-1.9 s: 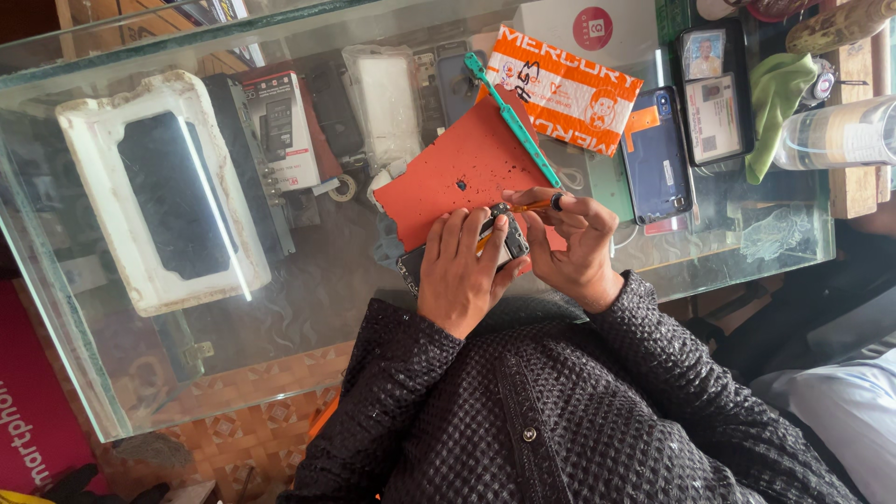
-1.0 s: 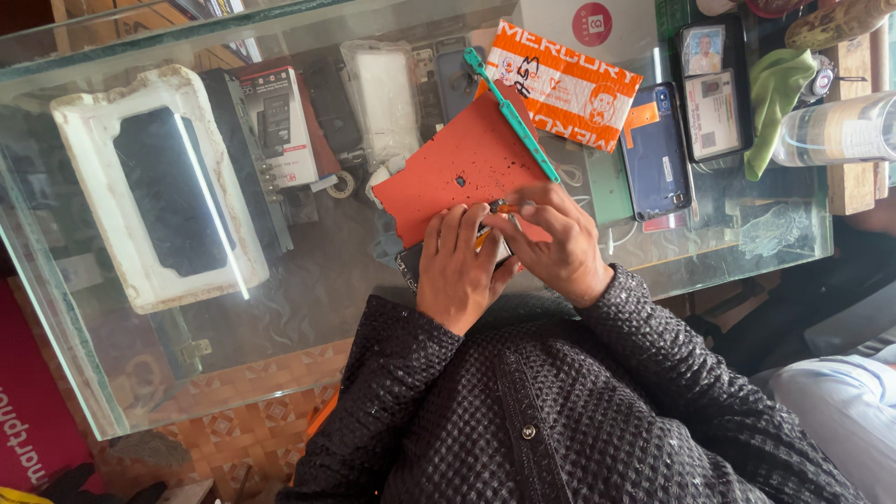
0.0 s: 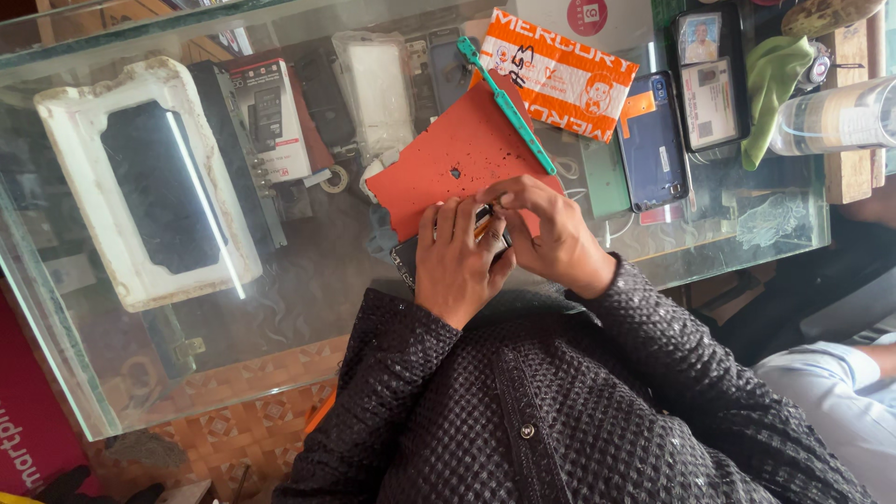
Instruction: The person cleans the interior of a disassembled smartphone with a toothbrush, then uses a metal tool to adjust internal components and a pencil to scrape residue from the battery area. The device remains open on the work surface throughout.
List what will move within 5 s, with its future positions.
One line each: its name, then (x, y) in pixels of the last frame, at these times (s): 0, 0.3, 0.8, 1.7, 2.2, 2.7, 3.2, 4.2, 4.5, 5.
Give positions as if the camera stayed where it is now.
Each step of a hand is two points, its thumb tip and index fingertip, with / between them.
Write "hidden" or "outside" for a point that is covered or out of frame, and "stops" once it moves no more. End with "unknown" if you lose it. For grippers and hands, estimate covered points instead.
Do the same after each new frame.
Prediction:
orange precision screwdriver: (500, 202) (510, 202) (497, 267) (506, 198) (507, 189) (505, 196) (592, 167) (546, 159) (667, 151) (658, 183)
green toothbrush: (507, 106) (507, 106) (507, 106) (507, 106) (507, 106) (507, 106) (507, 106) (510, 102) (532, 101) (532, 101)
left hand: (507, 253)/(497, 212) (512, 252)/(499, 210) (494, 250)/(488, 221) (517, 251)/(496, 210) (510, 249)/(494, 217) (509, 251)/(497, 212) (503, 248)/(465, 181) (504, 249)/(489, 178) (506, 247)/(485, 185) (506, 247)/(486, 187)
right hand: (499, 215)/(512, 200) (512, 200)/(525, 188) (506, 262)/(481, 241) (500, 204)/(525, 187) (497, 206)/(526, 180) (506, 201)/(528, 182) (572, 192)/(579, 165) (540, 160)/(556, 159) (654, 158)/(662, 161) (653, 192)/(661, 196)

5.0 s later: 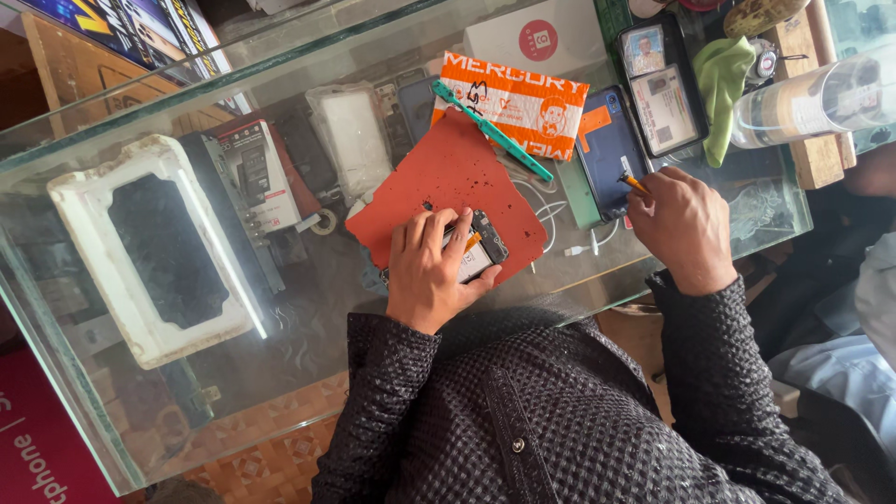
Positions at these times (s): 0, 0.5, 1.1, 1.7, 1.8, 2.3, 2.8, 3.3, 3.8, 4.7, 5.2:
orange precision screwdriver: (637, 186) (528, 254) (577, 234) (551, 276) (546, 277) (523, 245) (513, 215) stops
left hand: (494, 266)/(466, 212) (509, 276)/(503, 263) (492, 281)/(489, 269) (506, 283)/(500, 273) (503, 281)/(499, 273) (496, 247)/(491, 242) (472, 244)/(491, 220) (517, 260)/(475, 214) (505, 264)/(490, 236) stops
right hand: (633, 196)/(642, 199) (525, 264)/(537, 262) (550, 242)/(567, 219) (529, 283)/(587, 277) (527, 282)/(582, 275) (518, 247)/(545, 239) (518, 221)/(534, 207) (501, 228)/(527, 206) (494, 226)/(529, 197) (496, 230)/(529, 210) (490, 225)/(519, 208)

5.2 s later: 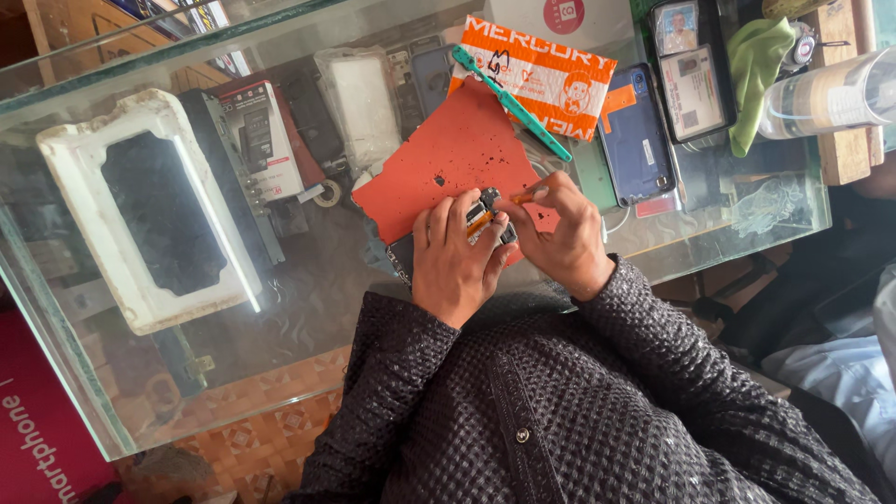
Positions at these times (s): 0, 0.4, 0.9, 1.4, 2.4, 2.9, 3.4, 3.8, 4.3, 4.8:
orange precision screwdriver: (522, 197) (528, 193) (717, 165) (698, 164) (574, 193) (548, 204) (535, 230) (524, 246) (540, 240) (538, 244)
left hand: (513, 244)/(500, 214) (509, 244)/(500, 213) (509, 246)/(503, 206) (510, 245)/(505, 205) (504, 244)/(493, 225) (498, 243)/(491, 235) (498, 241)/(488, 234) (498, 243)/(490, 231) (471, 247)/(483, 221) (482, 244)/(485, 217)
right hand: (501, 206)/(533, 189) (514, 202)/(554, 184) (699, 173)/(753, 167) (686, 169)/(741, 166) (561, 204)/(622, 173) (533, 218)/(588, 185) (518, 239)/(565, 222) (517, 248)/(543, 243) (539, 245)/(566, 240) (522, 244)/(561, 240)

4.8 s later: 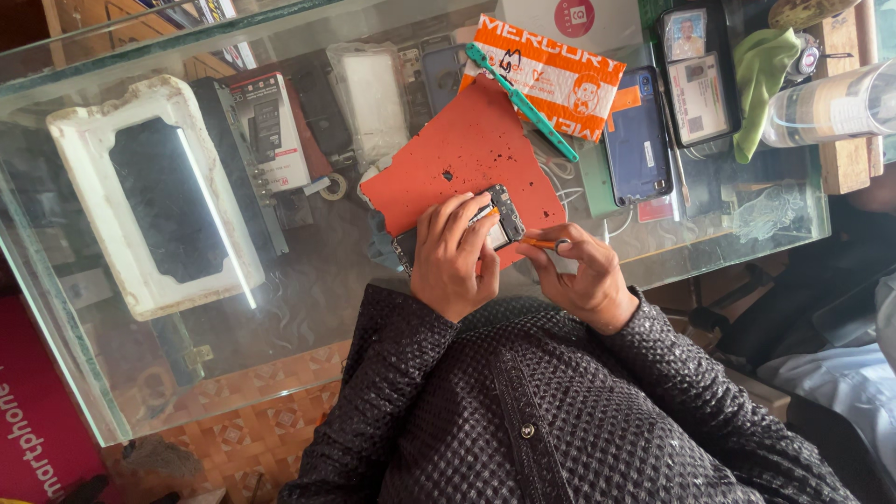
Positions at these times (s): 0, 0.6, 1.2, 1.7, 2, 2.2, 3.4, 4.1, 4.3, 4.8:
orange precision screwdriver: (542, 244) (541, 238) (535, 244) (532, 247) (531, 243) (555, 228) (718, 166) (554, 211) (551, 212) (547, 230)
left hand: (485, 242)/(490, 216) (506, 247)/(505, 224) (504, 246)/(505, 224) (506, 249)/(501, 222) (505, 247)/(505, 217) (505, 247)/(515, 211) (503, 249)/(514, 209) (505, 250)/(498, 235) (502, 250)/(498, 238) (498, 249)/(492, 242)
right hand: (526, 243)/(564, 239) (519, 242)/(555, 230) (519, 253)/(554, 237) (515, 243)/(555, 241) (523, 246)/(547, 239) (554, 232)/(590, 223) (691, 176)/(755, 175) (540, 223)/(595, 192) (539, 224)/(595, 194) (536, 243)/(589, 221)

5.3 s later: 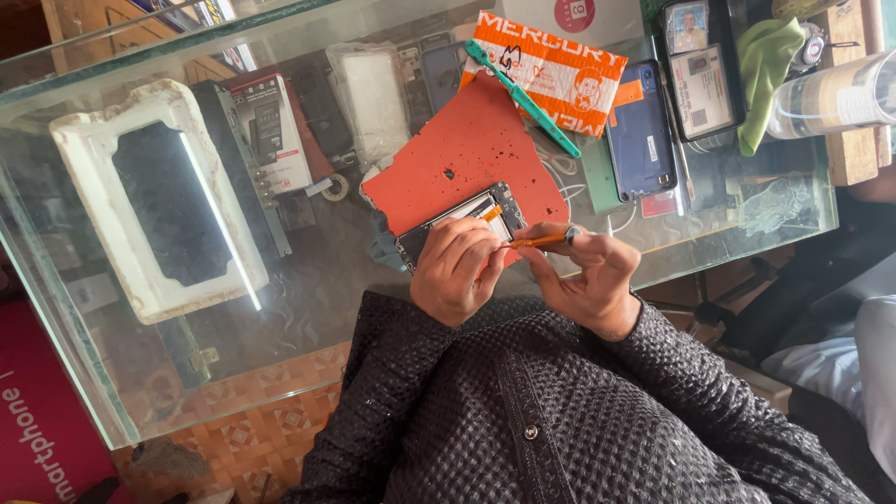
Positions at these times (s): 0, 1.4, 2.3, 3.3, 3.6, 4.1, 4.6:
orange precision screwdriver: (540, 241) (553, 219) (541, 221) (545, 226) (540, 230) (593, 200) (723, 173)
left hand: (504, 247)/(495, 241) (499, 240)/(520, 224) (521, 241)/(493, 196) stops
right hand: (527, 248)/(577, 240) (552, 228)/(579, 213) (529, 235)/(560, 212) (527, 240)/(566, 219) (529, 241)/(562, 229) (583, 209)/(633, 200) (707, 182)/(761, 173)

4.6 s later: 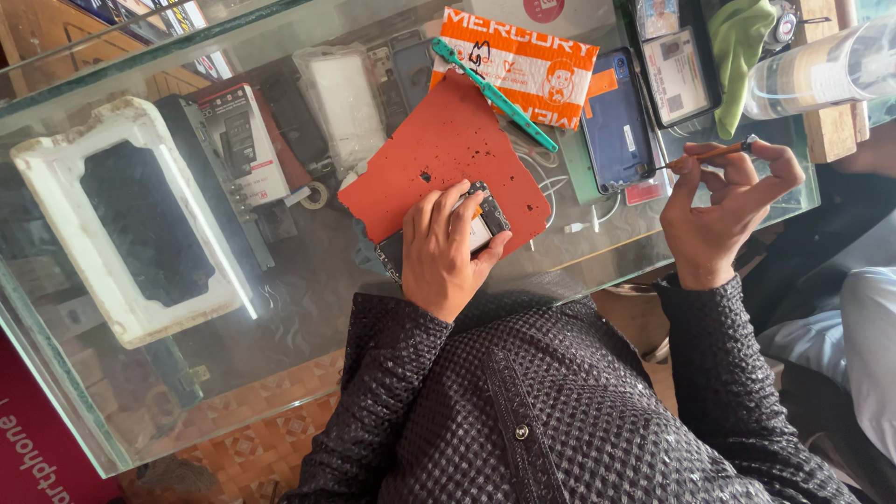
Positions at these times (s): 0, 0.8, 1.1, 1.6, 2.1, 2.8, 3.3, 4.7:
orange precision screwdriver: (704, 157) (674, 166) (570, 197) (552, 207) (530, 236) (517, 209) stops
left hand: (504, 233)/(475, 192) (506, 235)/(488, 207) (511, 247)/(492, 234) (501, 242)/(487, 239) (497, 241)/(485, 239) (470, 234)/(468, 202) (482, 233)/(470, 198) (500, 235)/(454, 183)
right hand: (689, 166)/(742, 155) (649, 175)/(717, 163) (556, 205)/(620, 173) (533, 220)/(595, 190) (515, 241)/(568, 232) (516, 218)/(538, 207) (497, 222)/(535, 207) (492, 221)/(528, 199)

